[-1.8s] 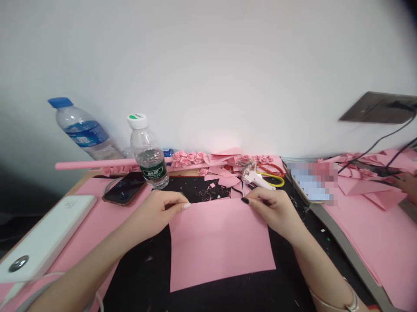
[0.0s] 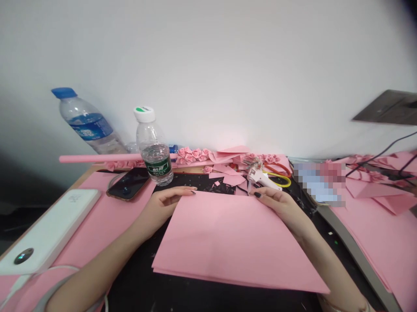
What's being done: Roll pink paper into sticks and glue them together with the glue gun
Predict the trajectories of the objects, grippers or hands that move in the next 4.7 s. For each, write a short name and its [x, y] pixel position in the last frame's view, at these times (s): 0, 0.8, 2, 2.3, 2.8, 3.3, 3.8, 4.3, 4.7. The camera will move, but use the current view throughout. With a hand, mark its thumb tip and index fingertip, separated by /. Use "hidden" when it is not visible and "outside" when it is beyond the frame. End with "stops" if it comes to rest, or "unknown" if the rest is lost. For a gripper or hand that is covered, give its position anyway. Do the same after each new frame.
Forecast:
pink paper sheets: [231, 237] [228, 217] [219, 219] [221, 213] [220, 213] [218, 206] [220, 205] [220, 253] [212, 241]
left hand: [190, 200]/[193, 195] [181, 194]/[186, 185] [183, 195]/[186, 189] unknown
right hand: [256, 194]/[252, 194] [265, 197]/[258, 172] [254, 195]/[258, 183] [256, 196]/[255, 186] [249, 211]/[246, 187] [250, 201]/[247, 187] [254, 200]/[247, 188] [256, 211]/[285, 221] [235, 208]/[253, 209]

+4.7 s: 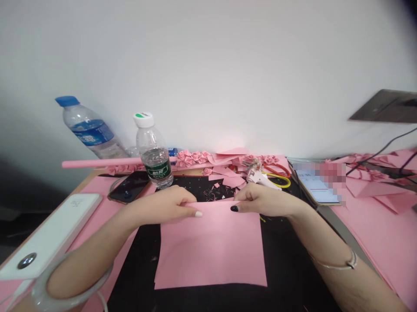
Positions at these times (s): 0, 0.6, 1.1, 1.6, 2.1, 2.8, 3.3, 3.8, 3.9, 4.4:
pink paper sheets: [212, 243] [211, 237] [205, 232] [191, 220] [196, 228] [242, 214] [265, 206] [261, 229] [256, 243] [223, 234]
left hand: [201, 214]/[181, 213] [206, 199]/[200, 211] [204, 195]/[191, 201] [194, 186]/[182, 198] [201, 197]/[195, 210] [194, 180]/[187, 191] [185, 170]/[190, 168] [202, 199]/[215, 166] [204, 211]/[216, 184] [188, 204]/[192, 212]
right hand: [234, 209]/[252, 210] [221, 199]/[222, 209] [235, 193]/[241, 201] [252, 176]/[244, 179] [229, 199]/[233, 210] [253, 180]/[265, 191] [276, 165]/[276, 179] [264, 183]/[265, 192] [260, 194]/[261, 203] [264, 197]/[243, 194]

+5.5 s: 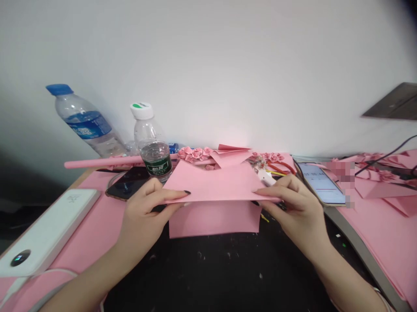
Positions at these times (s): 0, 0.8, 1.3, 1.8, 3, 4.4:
pink paper sheets: [218, 198] [217, 244] [217, 243] [196, 230] [259, 227] [222, 210]
left hand: [180, 198]/[185, 192] [194, 204]/[195, 209] [208, 203]/[210, 211] [189, 195]/[187, 203] [176, 182]/[178, 185] unknown
right hand: [263, 196]/[258, 192] [245, 205]/[253, 210] [222, 202]/[213, 211] [266, 189]/[263, 191] [279, 191]/[281, 201] [272, 218]/[253, 196]

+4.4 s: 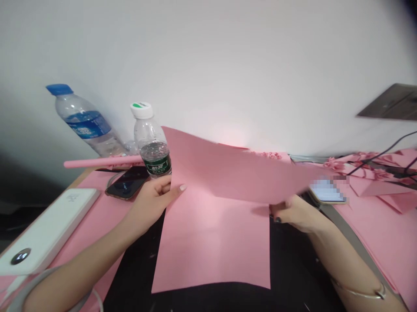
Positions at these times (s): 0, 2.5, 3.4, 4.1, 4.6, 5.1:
pink paper sheets: [220, 208] [210, 218] hidden [235, 232] [227, 254] [214, 236]
right hand: [269, 214]/[251, 194] [251, 190]/[243, 186] unknown

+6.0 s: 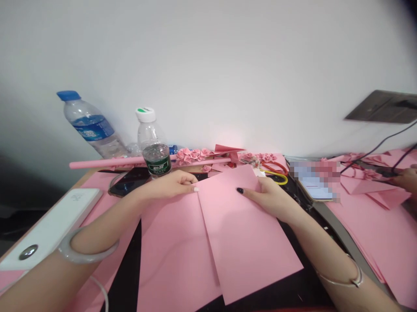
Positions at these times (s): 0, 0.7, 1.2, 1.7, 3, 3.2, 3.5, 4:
pink paper sheets: [215, 241] [205, 224] [206, 223] [207, 217] [223, 212] [220, 216] [217, 208] [216, 208]
left hand: [203, 189]/[195, 194] [191, 184]/[187, 190] unknown
right hand: [240, 189]/[237, 188] [263, 200]/[252, 186] [282, 193]/[273, 177] [257, 222]/[246, 197] [251, 205]/[246, 206] [251, 204]/[247, 206] [249, 196]/[245, 187] [262, 188]/[261, 180]

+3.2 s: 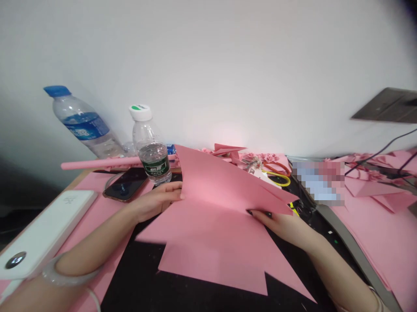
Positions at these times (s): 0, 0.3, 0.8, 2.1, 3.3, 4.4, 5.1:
pink paper sheets: [220, 221] [217, 212] [216, 212] [214, 213] [204, 222] [204, 224] [206, 225]
left hand: [189, 196]/[193, 189] [190, 197]/[195, 194] [189, 195]/[194, 193] [189, 195]/[193, 191] [189, 201]/[194, 199] stops
right hand: [253, 209]/[249, 211] [251, 200]/[247, 190] [265, 191]/[263, 182] [251, 205]/[260, 197] [257, 172]/[255, 165] [259, 176]/[257, 173] [258, 175]/[262, 181]

